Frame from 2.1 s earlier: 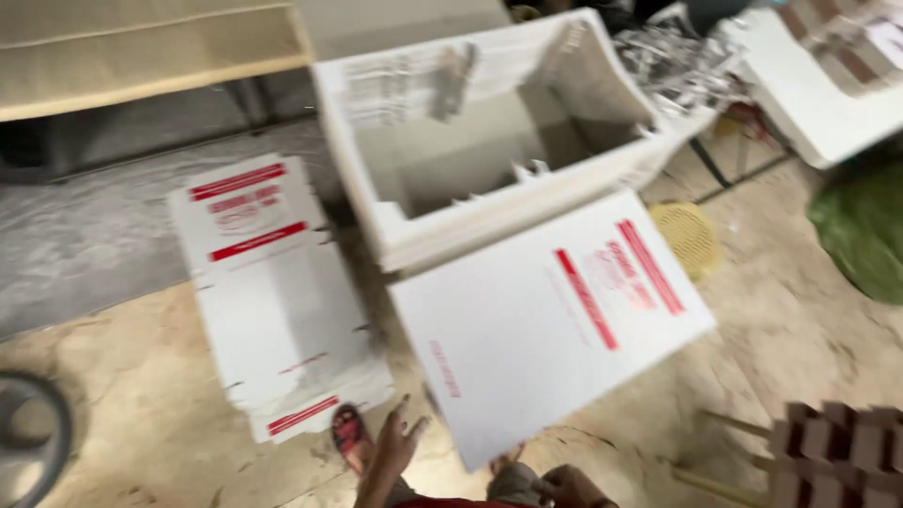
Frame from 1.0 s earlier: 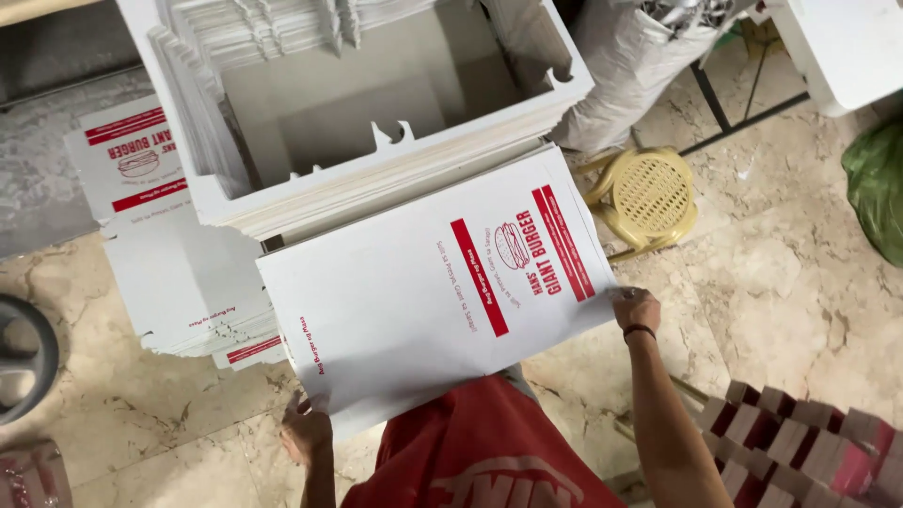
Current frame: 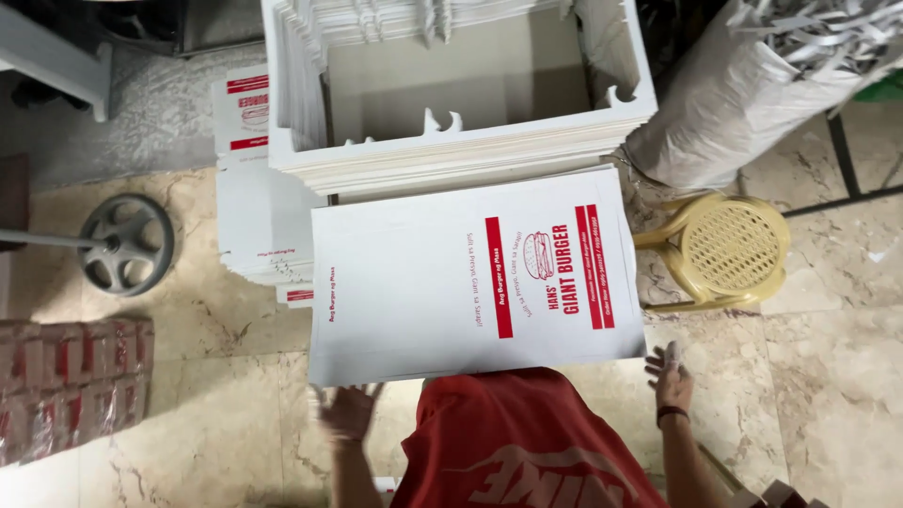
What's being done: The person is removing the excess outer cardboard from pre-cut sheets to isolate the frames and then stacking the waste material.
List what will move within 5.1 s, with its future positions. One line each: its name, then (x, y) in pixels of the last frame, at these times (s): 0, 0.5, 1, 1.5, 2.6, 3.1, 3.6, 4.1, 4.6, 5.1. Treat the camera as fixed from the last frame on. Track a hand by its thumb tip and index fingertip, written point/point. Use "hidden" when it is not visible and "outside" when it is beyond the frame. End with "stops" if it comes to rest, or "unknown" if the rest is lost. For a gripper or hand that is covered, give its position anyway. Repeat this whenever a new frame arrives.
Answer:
bundle of printed burger box sheets: (473, 278) (457, 293) (457, 306) (460, 301) (453, 293) (454, 305) (456, 307) (458, 300) (462, 302) (469, 296)
left hand: (313, 381)/(337, 352) (418, 364)/(424, 352) (313, 367)/(287, 360) (376, 350)/(347, 325) (558, 245)/(551, 201) (556, 276)/(571, 228) (553, 287)/(578, 253) (536, 286)/(559, 243) (528, 292)/(554, 259) (445, 375)/(486, 352)
right hand: (672, 344)/(648, 351) (603, 366)/(553, 361) (588, 369)/(589, 359) (628, 359)/(619, 345) (644, 345)/(638, 342) (609, 247)/(626, 269) (620, 204)/(618, 205) (553, 226)/(565, 214) (653, 254)/(667, 251) (531, 380)/(526, 390)

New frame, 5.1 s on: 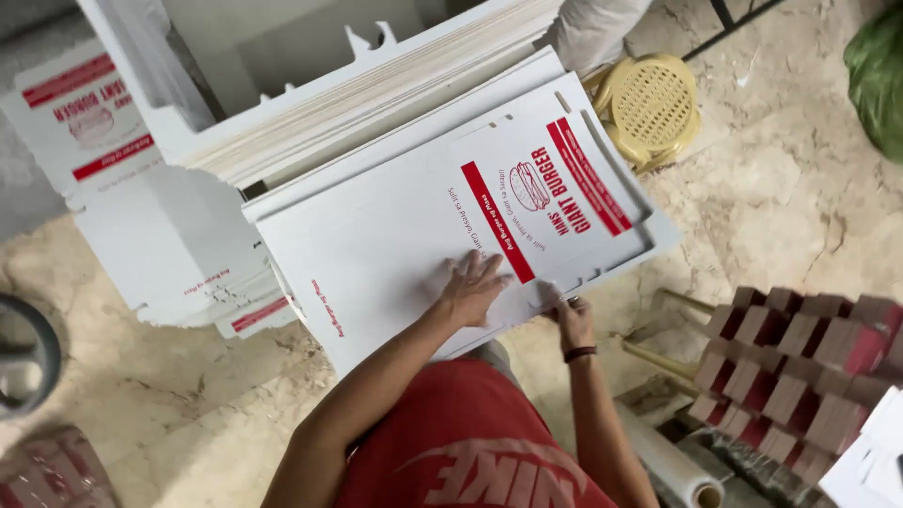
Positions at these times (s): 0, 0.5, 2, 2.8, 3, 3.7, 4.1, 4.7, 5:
left hand: (479, 317)/(508, 277) (509, 301)/(548, 286) (492, 298)/(529, 268) (498, 281)/(534, 246) (482, 303)/(525, 265) (492, 294)/(526, 263) (537, 266)/(556, 225) (480, 289)/(497, 254) (393, 371)/(413, 316)
right hand: (552, 286)/(550, 298) (537, 291)/(535, 302) (516, 302)/(521, 303) (519, 290)/(518, 321) (509, 301)/(513, 322) (611, 263)/(598, 268) (684, 218)/(682, 223) (606, 258)/(598, 264) (431, 378)/(429, 371)

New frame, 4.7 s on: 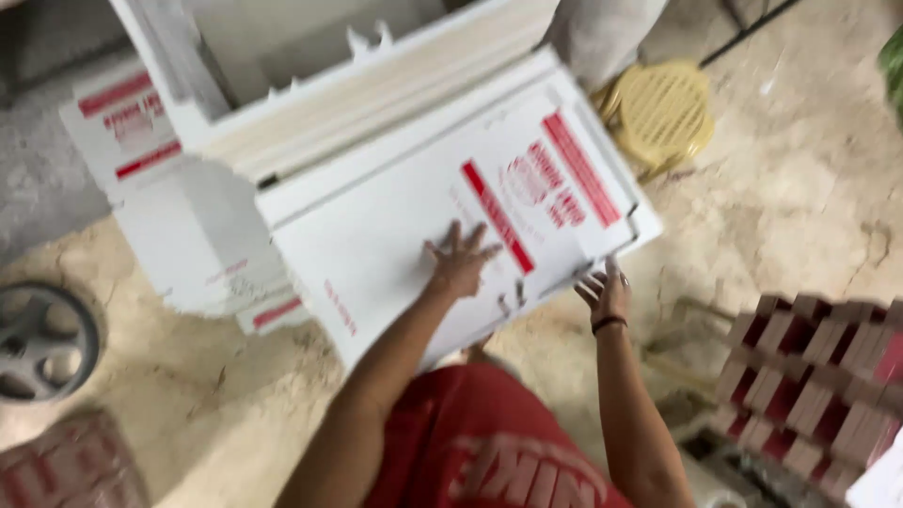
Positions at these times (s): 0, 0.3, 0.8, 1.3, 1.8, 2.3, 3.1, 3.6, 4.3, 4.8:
bundle of printed burger box sheets: (459, 229) (456, 237) (451, 246) (460, 239) (458, 241) (439, 241) (493, 292) (549, 354) (557, 367) (520, 298)
left hand: (478, 285)/(496, 251) (390, 362)/(411, 309) (366, 368)/(401, 316) (375, 346)/(406, 314) (357, 347)/(387, 276) (356, 347)/(384, 272) (379, 374)/(372, 335) (402, 309)/(395, 258) (355, 232)/(365, 209) (304, 302)/(284, 287)
right hand: (607, 258)/(602, 266) (428, 371)/(428, 366) (383, 391)/(385, 404) (378, 381)/(381, 384) (354, 373)/(365, 375) (339, 386)/(336, 420) (521, 432)/(528, 432) outside outside (770, 251)/(736, 236)

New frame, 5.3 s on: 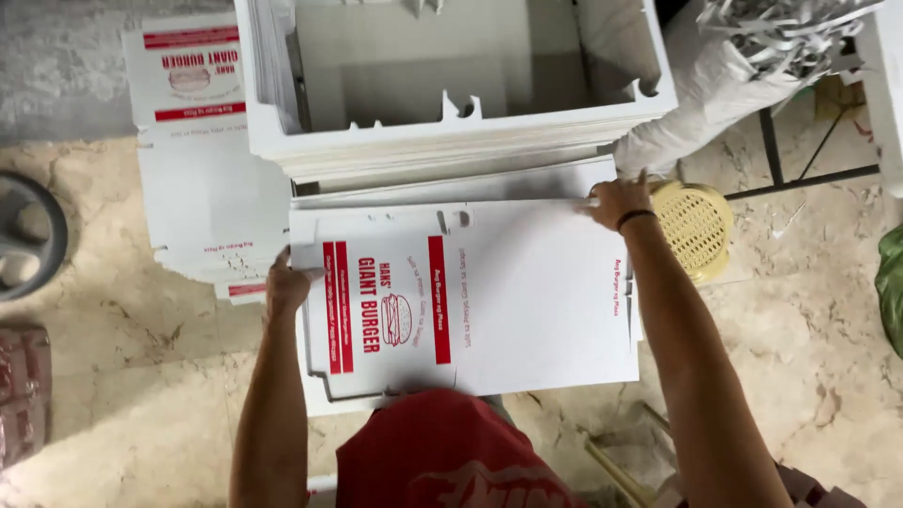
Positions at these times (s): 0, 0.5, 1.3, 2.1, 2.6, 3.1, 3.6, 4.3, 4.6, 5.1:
bundle of printed burger box sheets: (466, 299) (458, 293) (480, 287) (486, 276) (486, 281) (488, 285) (497, 281) (488, 286) stops
left hand: (328, 269)/(292, 249) (324, 290)/(287, 261) (614, 339)/(629, 295) (616, 326)/(624, 292) (605, 344)/(626, 305) (614, 338)/(632, 301) (601, 336)/(631, 298) (513, 350)/(528, 309) (487, 377)/(506, 319) (472, 352)/(513, 312)
right hand: (588, 211)/(591, 193) (622, 344)/(631, 352) (630, 311)/(643, 326) (632, 345)/(653, 356) (628, 346)/(629, 368) (635, 348)/(625, 361) (624, 341)/(623, 363) (596, 365)/(562, 377) (522, 371)/(515, 364) (503, 368)/(484, 390)

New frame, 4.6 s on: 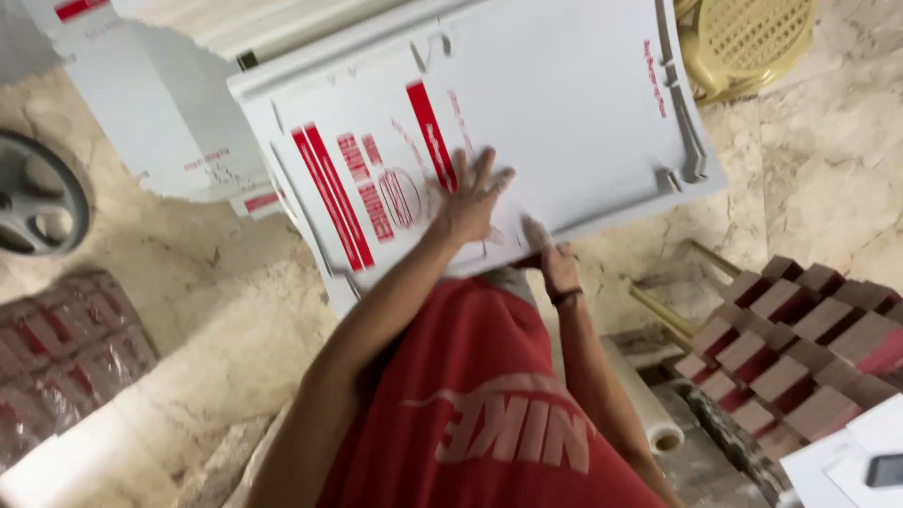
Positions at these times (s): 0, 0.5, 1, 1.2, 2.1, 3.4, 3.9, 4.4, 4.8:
bundle of printed burger box sheets: (477, 134) (480, 135) (473, 139) (482, 136) (466, 151) (469, 138) (463, 156) (477, 153) (485, 150)
left hand: (499, 242)/(511, 173) (479, 219)/(518, 163) (482, 211)/(504, 169) (452, 203)/(456, 167) (280, 117)/(278, 111) (262, 169)/(215, 156) (339, 266)/(316, 278) (329, 278)/(311, 269) (336, 269)/(324, 269)
right hand: (537, 228)/(529, 222) (515, 229)/(498, 256) (521, 236)/(511, 237) (519, 234)/(514, 232) (680, 161)/(681, 143) outside (676, 110)/(684, 117) (676, 109)/(683, 89) (689, 118)/(697, 119)

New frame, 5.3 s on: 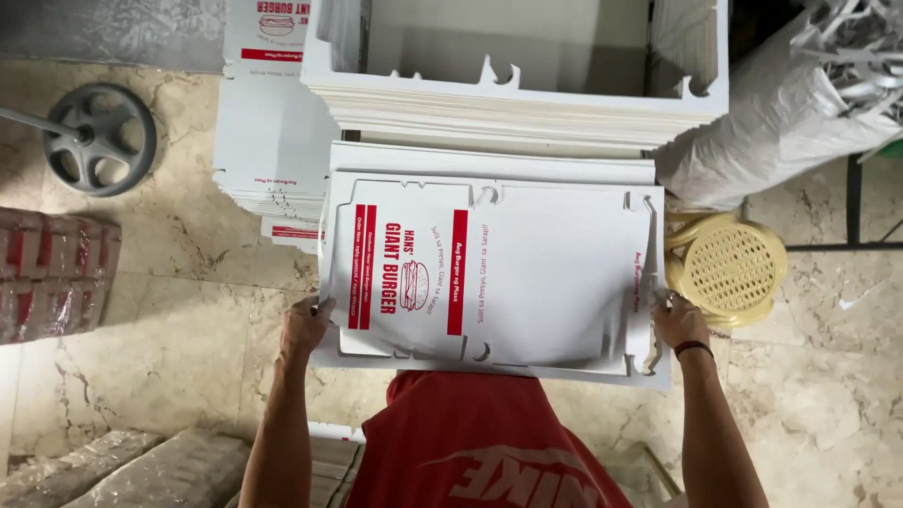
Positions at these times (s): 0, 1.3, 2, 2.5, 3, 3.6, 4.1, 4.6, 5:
bundle of printed burger box sheets: (487, 275) (491, 236) stops
white cardboard offcut frames: (491, 279) (482, 248) outside (524, 3) (540, 20) (523, 16) (506, 33) (516, 30) outside
left hand: (338, 299)/(326, 301) (209, 263)/(197, 248) outside (324, 14)/(311, 30) outside outside outside outside outside
right hand: (656, 301)/(660, 293) (765, 280)/(770, 267) outside (731, 41)/(749, 43) outside outside outside outside outside

